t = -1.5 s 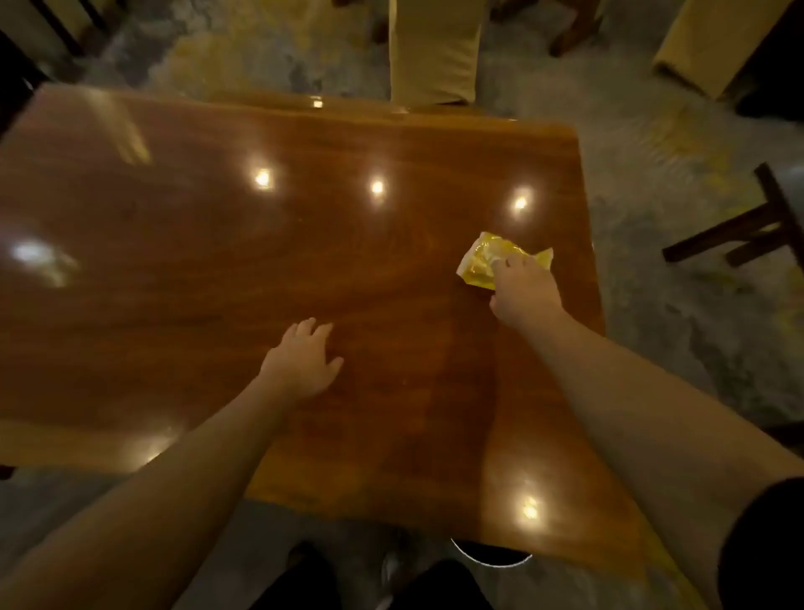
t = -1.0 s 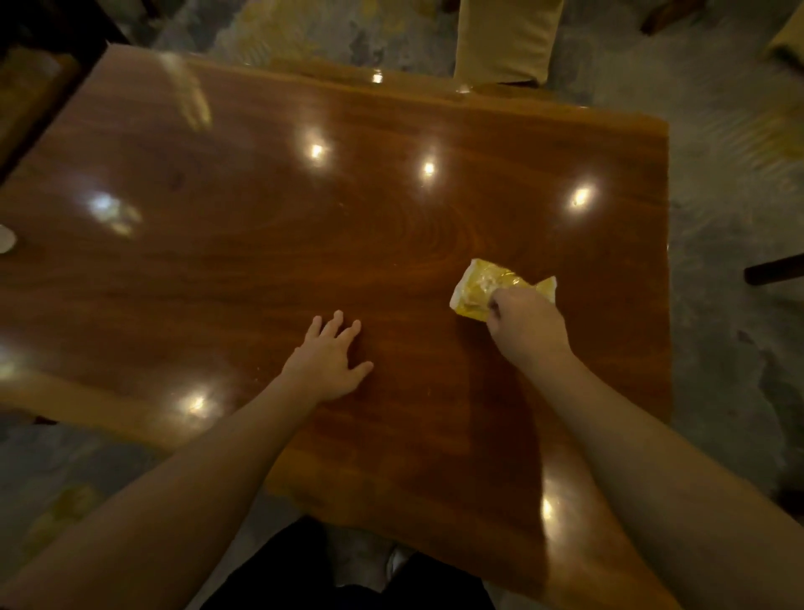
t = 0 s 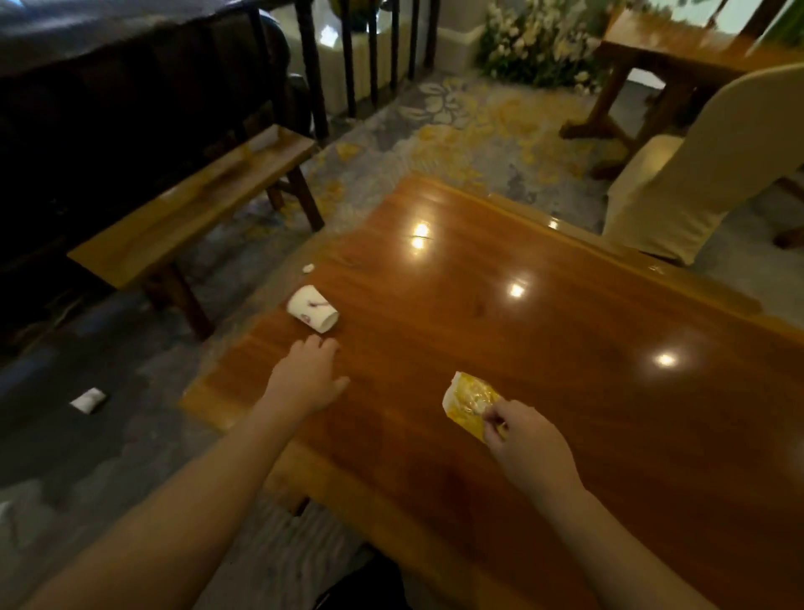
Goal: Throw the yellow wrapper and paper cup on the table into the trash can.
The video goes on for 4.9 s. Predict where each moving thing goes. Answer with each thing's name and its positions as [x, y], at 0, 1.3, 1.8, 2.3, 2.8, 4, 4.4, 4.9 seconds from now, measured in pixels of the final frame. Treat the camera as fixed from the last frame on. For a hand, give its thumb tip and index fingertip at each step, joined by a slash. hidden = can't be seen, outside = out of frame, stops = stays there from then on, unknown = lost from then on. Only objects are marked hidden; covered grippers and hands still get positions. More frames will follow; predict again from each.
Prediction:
yellow plastic wrapper: [474, 404] [488, 437] outside outside outside outside outside hidden
white paper cup with red print: [313, 309] [371, 420] outside outside outside outside outside hidden
left hand: [349, 379]/[338, 347] [393, 452]/[368, 402] outside outside outside outside outside outside
right hand: [485, 423]/[485, 423] [508, 452]/[508, 454] outside outside unknown

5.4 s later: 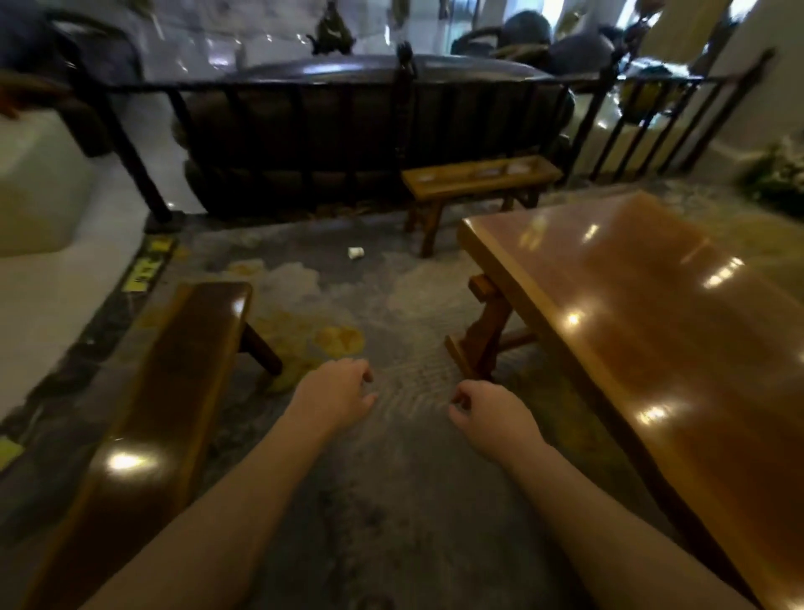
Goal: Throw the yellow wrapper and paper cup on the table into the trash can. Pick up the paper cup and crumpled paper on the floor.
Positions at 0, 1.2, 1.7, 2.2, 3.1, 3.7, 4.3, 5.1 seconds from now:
white paper cup with red print: [356, 253] [356, 253] [356, 253] [356, 253] [362, 254] [384, 220] [474, 179] [509, 186]
left hand: [377, 393]/[371, 378] [374, 175]/[369, 176] [377, 174]/[372, 174] [373, 205]/[370, 208] [361, 257]/[358, 250] [385, 221]/[382, 219] [476, 181]/[472, 180] [511, 187]/[507, 185]
right hand: [448, 405]/[453, 407] [405, 180]/[407, 183] [403, 166]/[405, 171] [400, 204]/[400, 208] [384, 283]/[383, 271] [400, 236]/[402, 241] [490, 189]/[493, 195] [526, 201]/[526, 206]

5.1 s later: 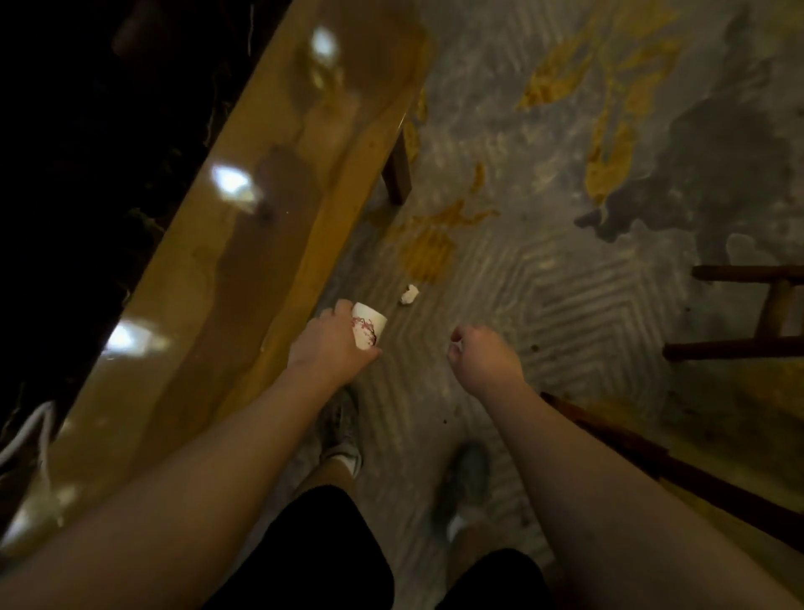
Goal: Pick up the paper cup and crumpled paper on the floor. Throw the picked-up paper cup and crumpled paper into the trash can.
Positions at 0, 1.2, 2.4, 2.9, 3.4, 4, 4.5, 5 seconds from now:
white paper cup with red print: [366, 326] [385, 297] outside hidden hidden hidden hidden outside
crumpled white paper: [410, 294] [413, 309] outside hidden hidden hidden hidden hidden
left hand: [384, 350]/[351, 310] [396, 310]/[375, 286] outside unknown
right hand: [451, 341]/[455, 342] [417, 304]/[416, 301] outside unknown

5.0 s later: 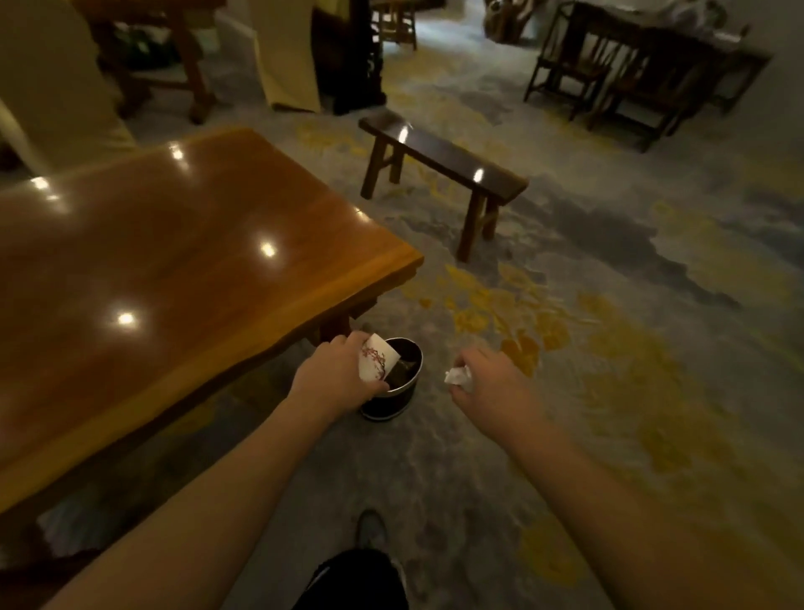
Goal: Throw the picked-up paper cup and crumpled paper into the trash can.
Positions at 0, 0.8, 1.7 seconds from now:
white paper cup with red print: [377, 358] [399, 350] [383, 375]
crumpled white paper: [459, 376] [437, 336] [400, 368]
left hand: [391, 387]/[367, 334] [414, 357]/[385, 350] [387, 370]/[371, 369]
right hand: [451, 384]/[456, 371] [436, 338]/[433, 334] [406, 363]/[403, 358]

